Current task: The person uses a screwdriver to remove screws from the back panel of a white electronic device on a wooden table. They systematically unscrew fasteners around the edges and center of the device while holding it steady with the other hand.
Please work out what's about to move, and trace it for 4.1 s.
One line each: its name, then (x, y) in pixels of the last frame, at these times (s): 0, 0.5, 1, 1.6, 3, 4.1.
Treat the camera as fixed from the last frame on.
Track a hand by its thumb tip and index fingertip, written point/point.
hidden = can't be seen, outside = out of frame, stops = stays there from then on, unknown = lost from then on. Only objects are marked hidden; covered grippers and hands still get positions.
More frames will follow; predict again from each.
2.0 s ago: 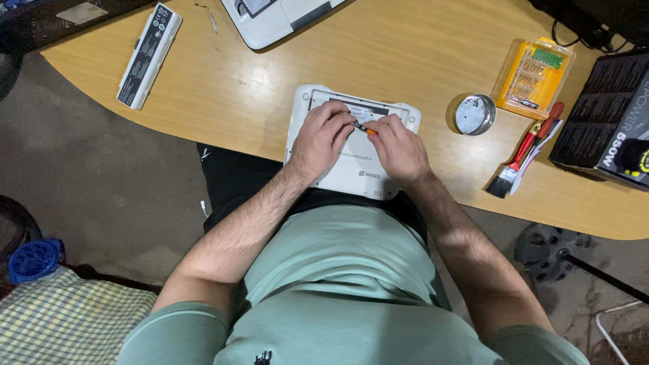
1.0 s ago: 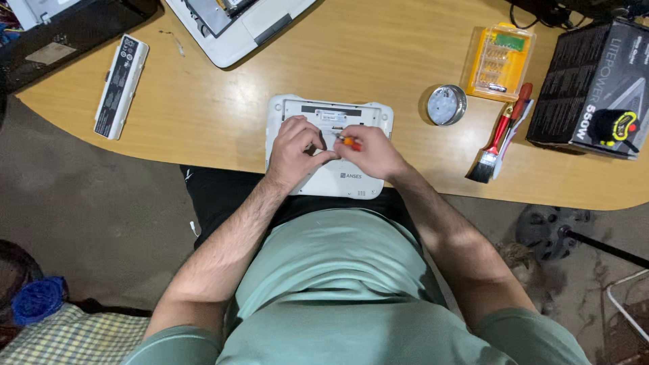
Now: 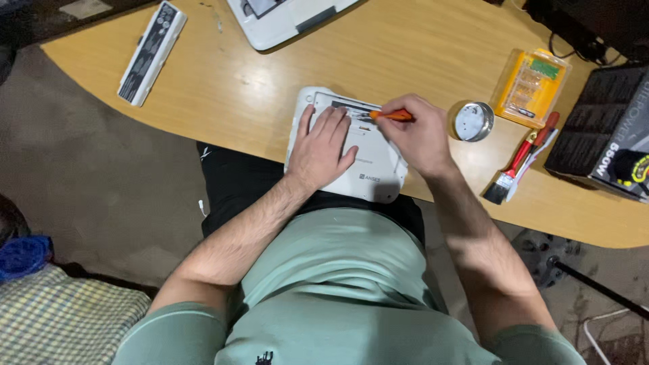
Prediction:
orange and red screwdriver: (385, 116) (350, 102) (352, 97) (349, 99) (349, 101) (360, 110)
right hand: (378, 120)/(380, 109) (355, 104)/(349, 102) (348, 97)/(352, 85) (345, 108)/(348, 91) (341, 110)/(346, 89) (360, 116)/(358, 102)

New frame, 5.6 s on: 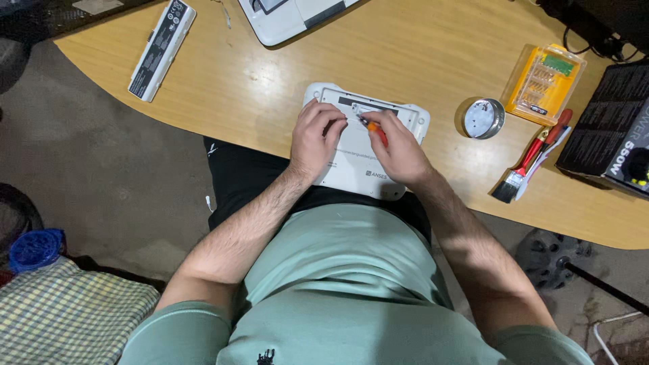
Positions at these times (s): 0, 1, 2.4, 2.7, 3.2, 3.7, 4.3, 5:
orange and red screwdriver: (373, 127) (383, 131) (399, 114) (396, 113) (396, 114) (389, 105) (385, 109) (381, 109)
left hand: (346, 119)/(344, 117) (358, 136)/(343, 137) (363, 140)/(361, 117) stops
right hand: (371, 130)/(363, 116) (366, 133)/(368, 136) (400, 114)/(400, 109) (395, 115)/(394, 113) (395, 115)/(394, 114) (386, 110)/(387, 100) (385, 114)/(379, 97) (380, 112)/(379, 101)

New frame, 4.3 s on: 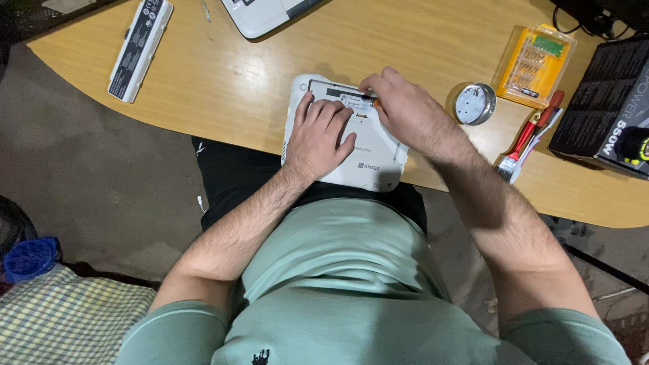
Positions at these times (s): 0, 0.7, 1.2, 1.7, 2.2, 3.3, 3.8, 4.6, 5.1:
orange and red screwdriver: (375, 100) (370, 101) (374, 100) (376, 102) (379, 96) (381, 102) (385, 105) (388, 113) (390, 114)
right hand: (375, 105)/(368, 88) (370, 103)/(369, 92) (373, 101)/(365, 90) (368, 107)/(372, 90) (377, 100)/(381, 94) (372, 108)/(379, 90) (385, 113)/(380, 95) (384, 117)/(383, 105) (389, 116)/(387, 111)

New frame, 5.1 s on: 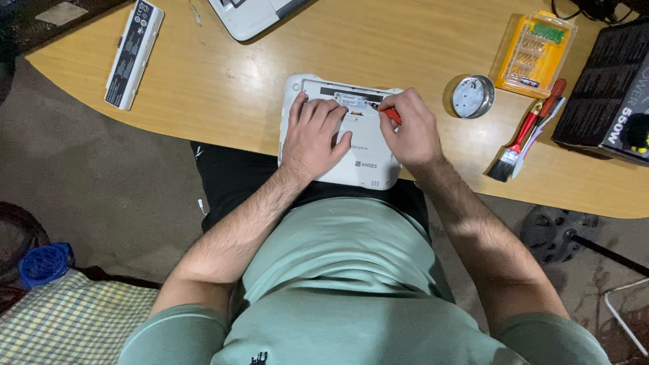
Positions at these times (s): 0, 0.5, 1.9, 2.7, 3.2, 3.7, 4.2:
orange and red screwdriver: (385, 111) (381, 105) (374, 99) (392, 109) (391, 116) (388, 125) (373, 132)
left hand: (350, 131)/(345, 108) (350, 131)/(345, 108) (350, 130)/(345, 107) (350, 131)/(344, 108) (348, 132)/(344, 109) (351, 124)/(350, 105) (351, 121)/(349, 121)
right hand: (384, 112)/(382, 108) (378, 109)/(378, 95) (370, 106)/(367, 84) (383, 107)/(387, 96) (386, 113)/(391, 109) (385, 119)/(391, 119) (379, 133)/(385, 127)

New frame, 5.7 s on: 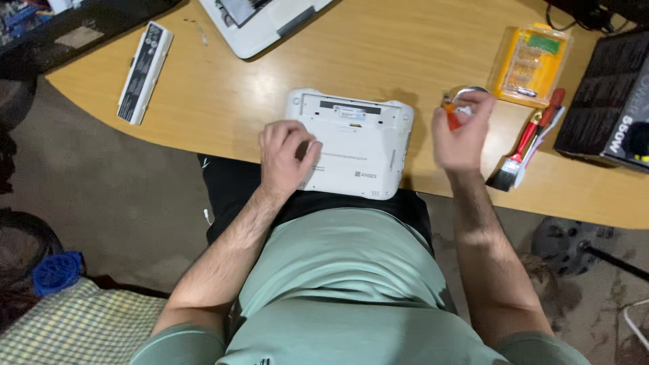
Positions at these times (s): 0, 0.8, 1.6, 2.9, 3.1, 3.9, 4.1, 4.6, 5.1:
orange and red screwdriver: (451, 114) (320, 105) (305, 97) (300, 102) (295, 106) (303, 102) (299, 100) (303, 103) (307, 105)
left hand: (318, 144)/(311, 140) (319, 141)/(303, 114) stops
right hand: (438, 109)/(464, 94) (320, 109)/(315, 90) (301, 94)/(306, 85) (303, 104)/(296, 89) (300, 110)/(281, 96) (290, 107)/(290, 82) (300, 106)/(290, 89) (296, 109)/(302, 97) (308, 107)/(306, 98)

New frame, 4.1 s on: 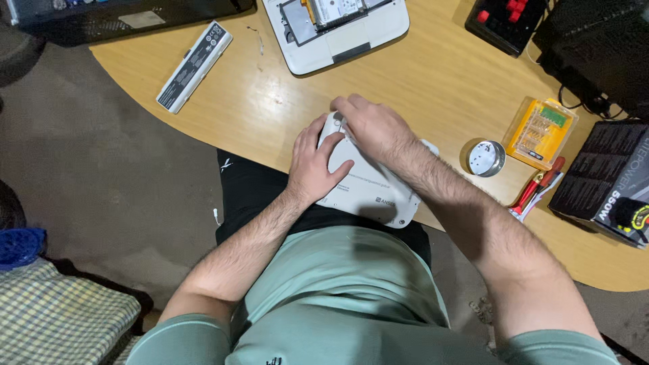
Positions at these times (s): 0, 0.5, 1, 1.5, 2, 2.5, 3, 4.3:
orange and red screwdriver: (345, 121) (346, 124) (349, 126) (368, 134) (385, 159) (392, 177) (398, 184) (453, 189)
left hand: (352, 162)/(342, 134) (351, 162)/(340, 136) (352, 162)/(342, 135) (350, 161)/(342, 135) (358, 154)/(359, 146) (363, 162)/(358, 162) (373, 173)/(370, 191) (360, 171)/(361, 160)
right hand: (344, 126)/(338, 109) (338, 128)/(345, 118) (349, 128)/(350, 120) (366, 137)/(367, 122) (380, 158)/(388, 147) (390, 178)/(401, 159) (379, 177)/(383, 175) (444, 184)/(448, 180)

